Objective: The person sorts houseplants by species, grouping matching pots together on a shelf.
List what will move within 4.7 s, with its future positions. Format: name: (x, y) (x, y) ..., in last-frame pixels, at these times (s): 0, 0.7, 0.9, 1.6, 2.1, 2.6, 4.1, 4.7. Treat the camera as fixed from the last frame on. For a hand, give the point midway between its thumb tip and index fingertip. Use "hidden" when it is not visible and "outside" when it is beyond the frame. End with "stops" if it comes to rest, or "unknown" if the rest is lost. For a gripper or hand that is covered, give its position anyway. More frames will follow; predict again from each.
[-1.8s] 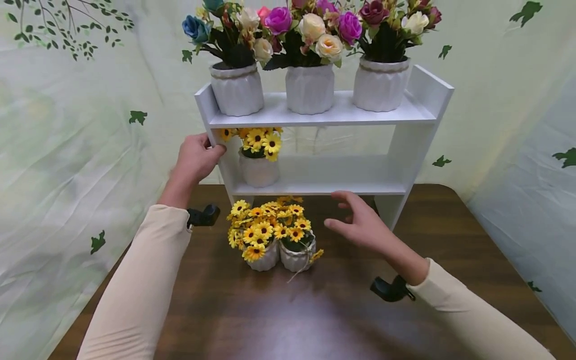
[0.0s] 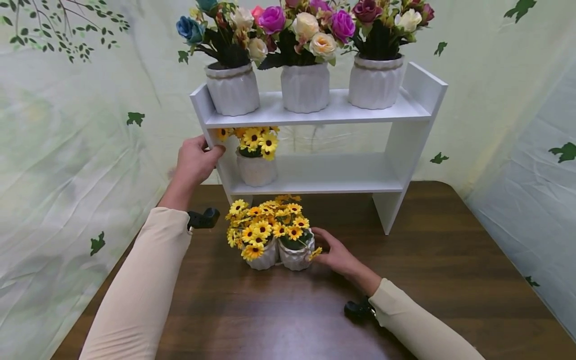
yellow daisies in white pot with twine bow: (295, 236) (295, 236) (295, 236) (299, 232) (321, 234) (356, 229) (324, 162) (311, 155)
right hand: (301, 243) (290, 239) (289, 238) (292, 235) (316, 238) (352, 232) (318, 164) (308, 151)

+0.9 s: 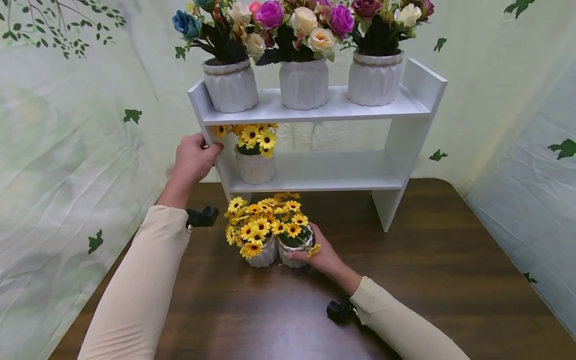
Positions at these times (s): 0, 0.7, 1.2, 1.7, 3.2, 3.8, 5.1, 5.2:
yellow daisies in white pot with twine bow: (293, 234) (298, 230) (319, 232) (355, 227) (322, 159) (310, 153) stops
right hand: (287, 236) (291, 233) (315, 236) (351, 230) (317, 162) (307, 149) (319, 180) (319, 191)

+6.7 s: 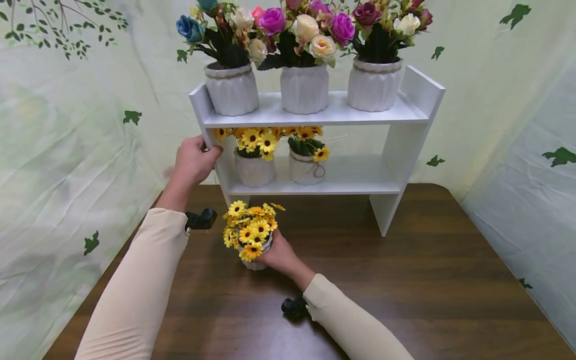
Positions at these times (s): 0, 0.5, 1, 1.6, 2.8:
yellow daisies in ribbed white pot: (252, 236) (252, 236) (256, 245) (336, 235) hidden
right hand: (248, 240) (248, 240) (253, 245) (330, 238) unknown

